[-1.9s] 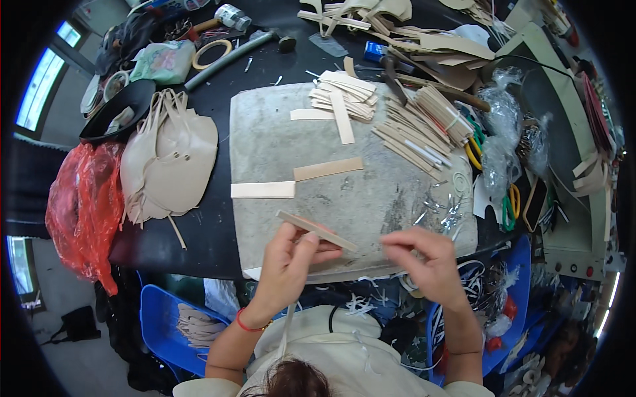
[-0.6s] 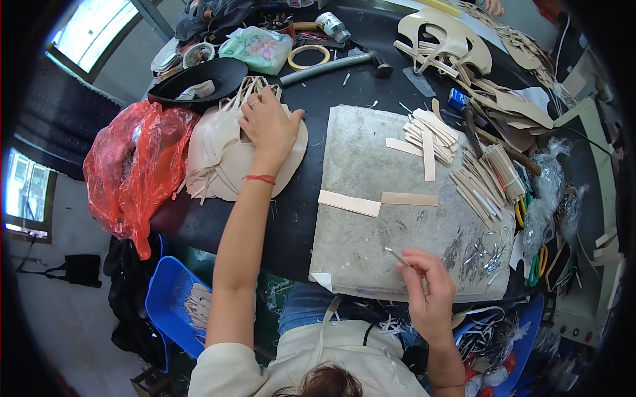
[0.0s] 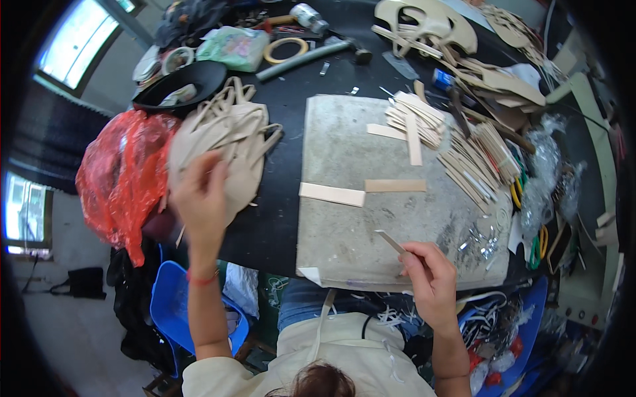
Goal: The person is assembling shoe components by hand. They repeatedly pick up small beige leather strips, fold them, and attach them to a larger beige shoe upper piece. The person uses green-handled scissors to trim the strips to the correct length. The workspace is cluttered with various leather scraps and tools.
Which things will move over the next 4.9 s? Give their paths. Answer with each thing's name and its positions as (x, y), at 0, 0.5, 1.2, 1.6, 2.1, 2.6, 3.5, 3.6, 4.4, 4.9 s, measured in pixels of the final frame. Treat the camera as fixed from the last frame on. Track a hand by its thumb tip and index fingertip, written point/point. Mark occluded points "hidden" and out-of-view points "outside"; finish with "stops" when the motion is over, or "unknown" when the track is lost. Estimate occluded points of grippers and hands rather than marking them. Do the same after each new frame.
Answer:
beige leather strip: (393, 243) (383, 240) (358, 238) (367, 250) (376, 254) (365, 251) (337, 194) stops
beige shoe upper: hidden (278, 224) (289, 217) (293, 224) (276, 226) (273, 230) (257, 223) (257, 219) (275, 265) (275, 265)
left hand: (223, 167)/(220, 156) (359, 251)/(364, 228) (360, 255)/(363, 225) (356, 247)/(360, 232) (355, 256)/(359, 239) (360, 255)/(361, 249) (324, 193)/(320, 181) (325, 191)/(320, 180) (371, 244)/(375, 227) (238, 251)/(240, 221)
right hand: (407, 258)/(402, 246) (396, 252)/(391, 243) (376, 248)/(373, 239) (376, 257)/(375, 251) (374, 267)/(393, 252) (376, 261)/(377, 247) (359, 194)/(367, 192) (359, 192)/(370, 189) (479, 180)/(480, 172) (476, 180)/(476, 171)

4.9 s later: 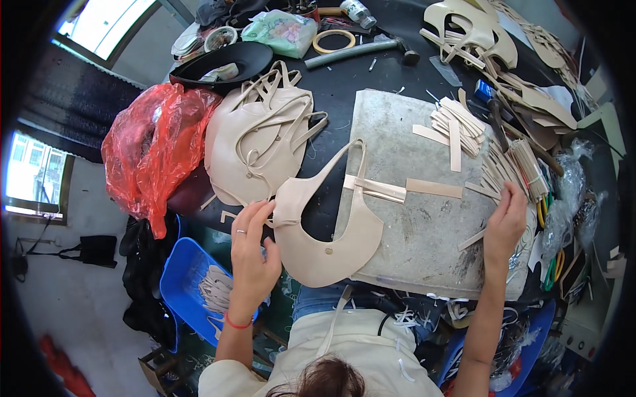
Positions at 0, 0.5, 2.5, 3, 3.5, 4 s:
beige leather strip: (472, 239) (472, 239) (472, 239) (472, 239) (472, 239) (521, 228)
thin beige leather tie: (238, 216) (273, 210) (208, 144) (182, 262) hidden hidden
left hand: (267, 235)/(274, 204) (267, 220)/(270, 210) (196, 137)/(200, 130) (179, 250)/(183, 245) (363, 270)/(372, 259) (406, 296)/(419, 288)
right hand: (506, 192)/(507, 183) (502, 178)/(508, 164) (334, 253)/(333, 231) (337, 249)/(335, 227) (499, 236)/(499, 223) (499, 230)/(501, 225)

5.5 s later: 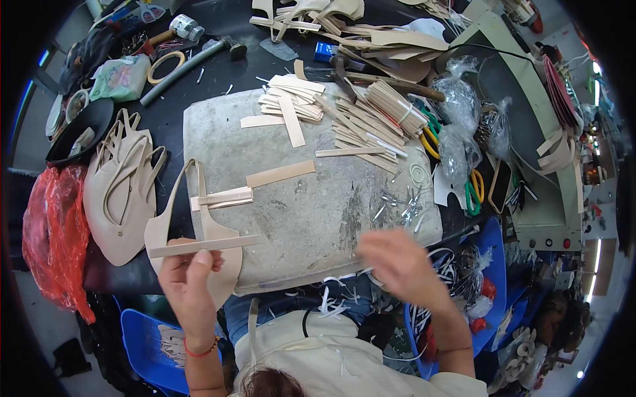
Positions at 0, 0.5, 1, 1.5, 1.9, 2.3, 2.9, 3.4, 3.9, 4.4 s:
beige leather strip: (224, 198) (224, 198) (224, 198) (224, 198) (224, 198) (224, 198) (224, 198) (130, 244) (207, 293) (204, 289)
beige shoe upper: (159, 243) (159, 243) (159, 243) (159, 243) (159, 243) (159, 243) (194, 297) (148, 140) (117, 216) (137, 204)
beige leather strip: (204, 246) (263, 252) (261, 253) (263, 255) (247, 250) (213, 248) (240, 232) (291, 231) (221, 257) (178, 293)
left hand: (203, 252)/(205, 247) (267, 257)/(277, 248) (272, 258)/(281, 250) (278, 260)/(286, 248) (259, 251)/(267, 240) (270, 255)/(256, 232) (166, 237)/(155, 208) (178, 246)/(189, 239) (186, 269)/(152, 235) (225, 291)/(205, 259)
right hand: (373, 265)/(365, 251) (387, 222)/(383, 203) (372, 231)/(361, 220) (311, 269)/(307, 248) (311, 269)/(313, 236) (289, 263)/(274, 243) (304, 234)/(289, 220) (327, 238)/(317, 219) (271, 251)/(258, 238) (224, 277)/(218, 269)

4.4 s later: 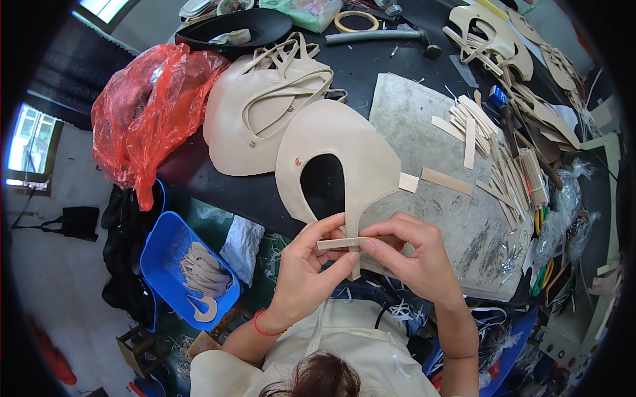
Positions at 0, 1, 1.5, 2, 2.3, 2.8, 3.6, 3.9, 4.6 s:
beige leather strip: (330, 245) (325, 235) (330, 234) (328, 233) (321, 213) (310, 181) (475, 47) (524, 58) hidden
beige shoe upper: (323, 129) (333, 137) (333, 138) (337, 138) (362, 73) (369, 87) (494, 5) (505, 43) (505, 43)
beige leather strip: (343, 242) (367, 252) (367, 247) (361, 245) (402, 183) (397, 177) (503, 104) (532, 83) hidden
left hand: (354, 257)/(347, 218) (339, 255)/(345, 244) (344, 252)/(349, 247) (345, 255)/(342, 247) (372, 192)/(367, 182) (374, 175)/(367, 165) (526, 78)/(519, 61) (502, 160)/(513, 137) (434, 253)/(438, 242)
right hand: (369, 245)/(365, 234) (363, 258)/(379, 247) (373, 254)/(381, 242) (377, 252)/(379, 237) (425, 196)/(428, 184) (413, 182)/(420, 178) (504, 250)/(506, 247) (494, 214)/(496, 202) (470, 222)/(474, 213)

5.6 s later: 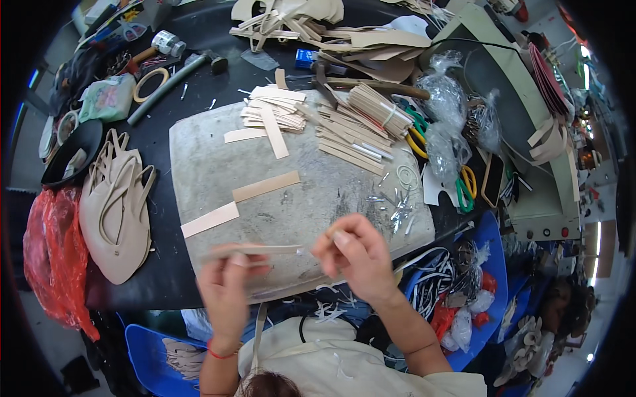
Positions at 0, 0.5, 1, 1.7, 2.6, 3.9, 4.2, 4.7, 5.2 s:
beige leather strip: (253, 251) (258, 252) (264, 253) (254, 250) (242, 259) (263, 281) (261, 275) (249, 278) (223, 213)
beige shoe upper: (109, 262) (109, 262) (109, 262) (109, 262) (167, 266) (178, 285) (177, 286) (169, 293) (149, 279)
left hand: (237, 255)/(247, 246) (249, 255)/(260, 247) (260, 256)/(271, 250) (245, 252)/(257, 240) (225, 281)/(215, 252) (249, 286)/(247, 266) (241, 286)/(245, 270) (238, 283)/(242, 274) (203, 224)/(197, 221)
right hand: (328, 254)/(317, 249) (392, 201)/(392, 191) (301, 264)/(301, 252) (289, 261)/(280, 232) (268, 262)/(258, 250) (263, 282)/(262, 270) (267, 282)/(273, 263) (264, 278)/(253, 266) (245, 203)/(244, 199)

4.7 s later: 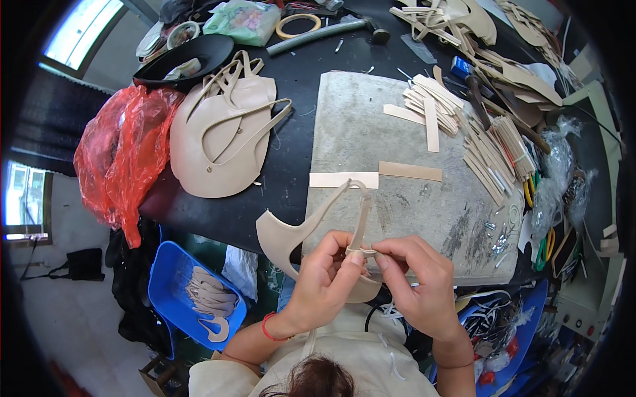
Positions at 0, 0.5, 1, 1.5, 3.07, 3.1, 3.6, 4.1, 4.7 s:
beige leather strip: (366, 252) (356, 178) (349, 181) stops
beige shoe upper: (278, 238) (257, 215) (265, 214) (313, 263) stops
beige leather strip: hidden hidden hidden hidden (401, 258) (401, 258) (395, 253) (381, 228) (393, 235)
left hand: (355, 254)/(359, 245) (336, 180)/(327, 174) (332, 180)/(319, 163) (384, 230)/(387, 210) (408, 265)/(413, 259) (408, 265)/(412, 259) (401, 257)/(404, 255) (375, 231)/(380, 232) (386, 236)/(397, 228)
right hand: (385, 258)/(381, 242) (387, 178)/(385, 173) (407, 181)/(413, 178) (488, 190)/(488, 178) (416, 266)/(422, 252) (415, 266)/(421, 252) (443, 256)/(443, 249) (492, 228)/(495, 224) (439, 259)/(436, 250)

